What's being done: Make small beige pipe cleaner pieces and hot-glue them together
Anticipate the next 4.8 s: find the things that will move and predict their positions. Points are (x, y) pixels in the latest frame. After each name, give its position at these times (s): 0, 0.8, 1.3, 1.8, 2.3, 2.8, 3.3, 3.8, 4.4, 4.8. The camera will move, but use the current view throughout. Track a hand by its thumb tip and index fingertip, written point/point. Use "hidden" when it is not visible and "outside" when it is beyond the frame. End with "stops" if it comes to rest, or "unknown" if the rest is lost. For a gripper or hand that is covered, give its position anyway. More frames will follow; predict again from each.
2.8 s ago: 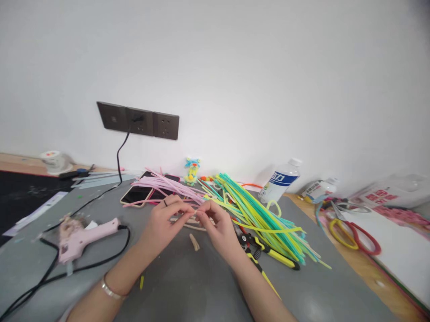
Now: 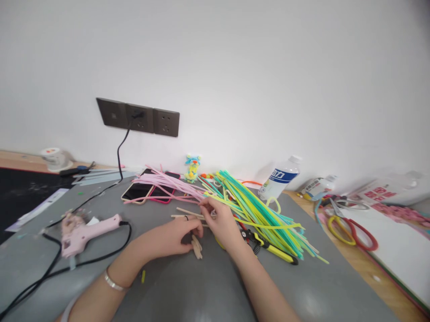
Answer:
small folded beige pipe cleaner piece: (198, 245) (195, 238) (196, 228) (199, 208) (201, 206) (202, 208) (203, 209) (198, 241) (195, 243) (195, 243)
small folded beige pipe cleaner piece: (196, 250) (193, 242) (195, 230) (199, 210) (201, 208) (202, 210) (202, 211) (198, 240) stops
beige pipe cleaner: (193, 214) (193, 214) (193, 214) (193, 214) (193, 214) (193, 214) (193, 214) (193, 214) (194, 212) (197, 202)
left hand: (189, 246)/(199, 241) (190, 244)/(193, 233) (192, 229)/(192, 224) (195, 211)/(189, 210) (199, 216)/(196, 213) (198, 211)/(197, 214) (202, 221)/(197, 215) (200, 240)/(194, 242) (186, 214)/(188, 213) (185, 200)/(185, 203)
right hand: (203, 208)/(200, 209) (199, 231)/(201, 232) (198, 211)/(202, 204) (192, 214)/(196, 210) (196, 210)/(200, 212) (196, 212)/(200, 207) (198, 208)/(204, 212) (204, 207)/(203, 211) (200, 215)/(198, 217) (205, 201)/(208, 200)

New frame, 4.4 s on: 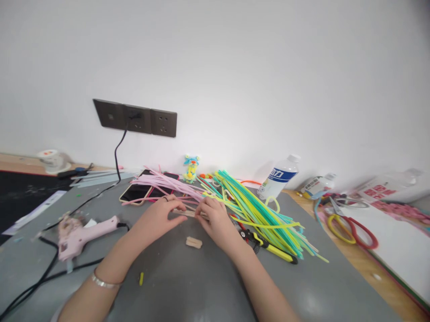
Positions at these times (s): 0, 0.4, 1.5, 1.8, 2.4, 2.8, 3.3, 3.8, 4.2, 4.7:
small folded beige pipe cleaner piece: (195, 241) (195, 241) (196, 241) (192, 237) (190, 211) (189, 212) (194, 207) (193, 208) (192, 209) (186, 232)
beige pipe cleaner: (192, 213) (194, 203) (236, 208) (234, 212) (220, 206) (218, 208) (218, 205) (218, 205) (214, 211) (214, 213)
left hand: (184, 215)/(186, 213) (183, 201)/(183, 204) (190, 240)/(191, 241) (185, 233)/(192, 231) (189, 208)/(189, 199) (191, 210)/(191, 210) (188, 206)/(182, 206) (188, 208)/(186, 211) (189, 209)/(188, 209) (191, 209)/(192, 218)
right hand: (199, 215)/(196, 218) (203, 201)/(206, 201) (209, 196)/(216, 206) (203, 200)/(206, 203) (197, 206)/(200, 208) (194, 208)/(200, 214) (199, 203)/(200, 210) (196, 204)/(197, 209) (199, 208)/(199, 213) (196, 211)/(193, 214)

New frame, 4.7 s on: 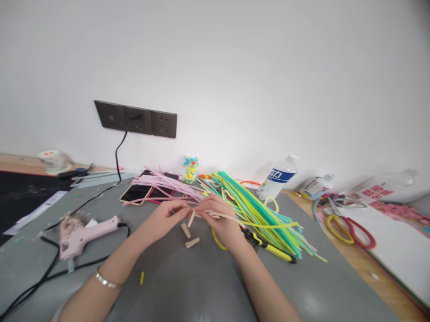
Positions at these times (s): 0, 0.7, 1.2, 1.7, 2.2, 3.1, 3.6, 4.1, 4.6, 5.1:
beige pipe cleaner: (214, 213) (215, 217) (209, 215) (204, 221) (210, 201) (201, 210) (201, 208) (202, 210) (193, 208) (193, 206)
left hand: (190, 209)/(192, 218) (193, 210)/(186, 216) (193, 203)/(188, 210) (191, 200)/(188, 205) (200, 211)/(195, 217) (203, 220)/(199, 225) (198, 210)/(191, 218) (198, 210)/(193, 215) (194, 203)/(191, 208) (191, 203)/(188, 208)
right hand: (196, 211)/(193, 214) (196, 210)/(196, 215) (191, 212)/(194, 214) (189, 214)/(192, 213) (199, 205)/(197, 205) (195, 213)/(196, 217) (199, 206)/(198, 210) (199, 207)/(196, 212) (198, 211)/(188, 209) (194, 208)/(191, 211)

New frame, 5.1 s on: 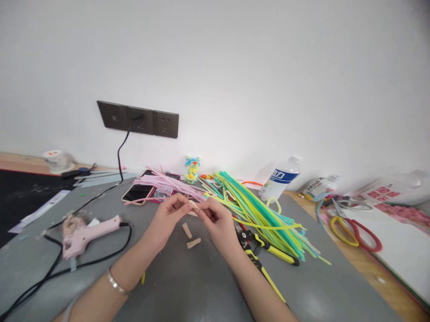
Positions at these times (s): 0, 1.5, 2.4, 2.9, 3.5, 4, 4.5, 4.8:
beige pipe cleaner: (195, 207) (203, 205) (202, 214) (202, 215) (201, 210) (203, 208) (200, 210) (198, 213)
left hand: (193, 203)/(190, 209) (195, 212)/(196, 210) (204, 225)/(202, 231) (202, 218)/(201, 229) (196, 207)/(195, 212) (202, 217)/(195, 226) (203, 225)/(199, 228) (199, 220)/(198, 224)
right hand: (196, 209)/(193, 212) (203, 203)/(203, 210) (200, 215)/(198, 221) (200, 214)/(201, 216) (198, 211)/(203, 211) (200, 206)/(201, 207) (192, 214)/(191, 217) (191, 214)/(187, 217)

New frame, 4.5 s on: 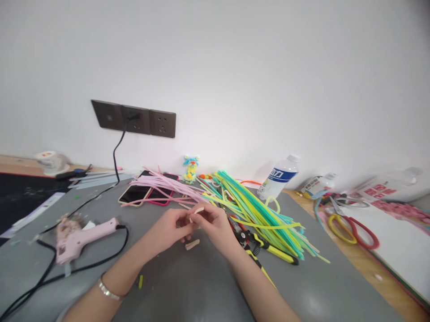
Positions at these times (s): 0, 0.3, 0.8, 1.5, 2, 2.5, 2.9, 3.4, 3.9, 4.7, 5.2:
beige pipe cleaner: (198, 211) (196, 214) (188, 205) (187, 201) (190, 202) stops
left hand: (201, 226)/(197, 230) (197, 221)/(196, 225) (196, 212)/(191, 220) (190, 203)/(188, 208) (194, 207)/(193, 213) (195, 208)/(194, 214) (193, 208)/(193, 214) (197, 207)/(195, 212) (198, 213)/(195, 214) (198, 211)/(195, 212) (197, 210)/(193, 216)
right hand: (190, 215)/(189, 218) (189, 215)/(185, 218) (194, 210)/(194, 214) (198, 206)/(200, 212) (196, 205)/(198, 211) (206, 200)/(203, 206) (206, 202)/(205, 208) (200, 203)/(202, 208) (199, 207)/(202, 211) (198, 207)/(200, 211) (196, 214)/(194, 209)

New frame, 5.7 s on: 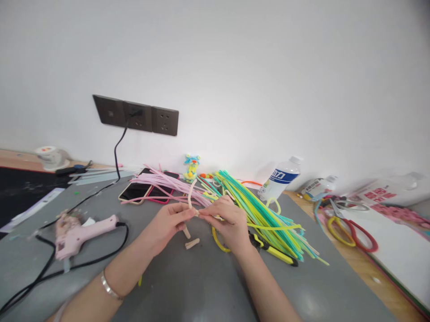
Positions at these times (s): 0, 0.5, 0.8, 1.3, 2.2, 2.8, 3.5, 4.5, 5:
left hand: (199, 211)/(195, 217) (197, 207)/(194, 217) (197, 208)/(192, 219) (191, 208)/(192, 213) (193, 207)/(194, 201) (193, 210)/(191, 208) (202, 213)/(197, 219) (194, 207)/(194, 208) (196, 210)/(194, 207)
right hand: (199, 215)/(198, 216) (199, 211)/(198, 215) (199, 210)/(197, 213) (197, 208)/(198, 212) (195, 208)/(197, 213) (197, 206)/(201, 217) (199, 206)/(196, 207) (201, 205)/(199, 209) (202, 208)/(201, 210)

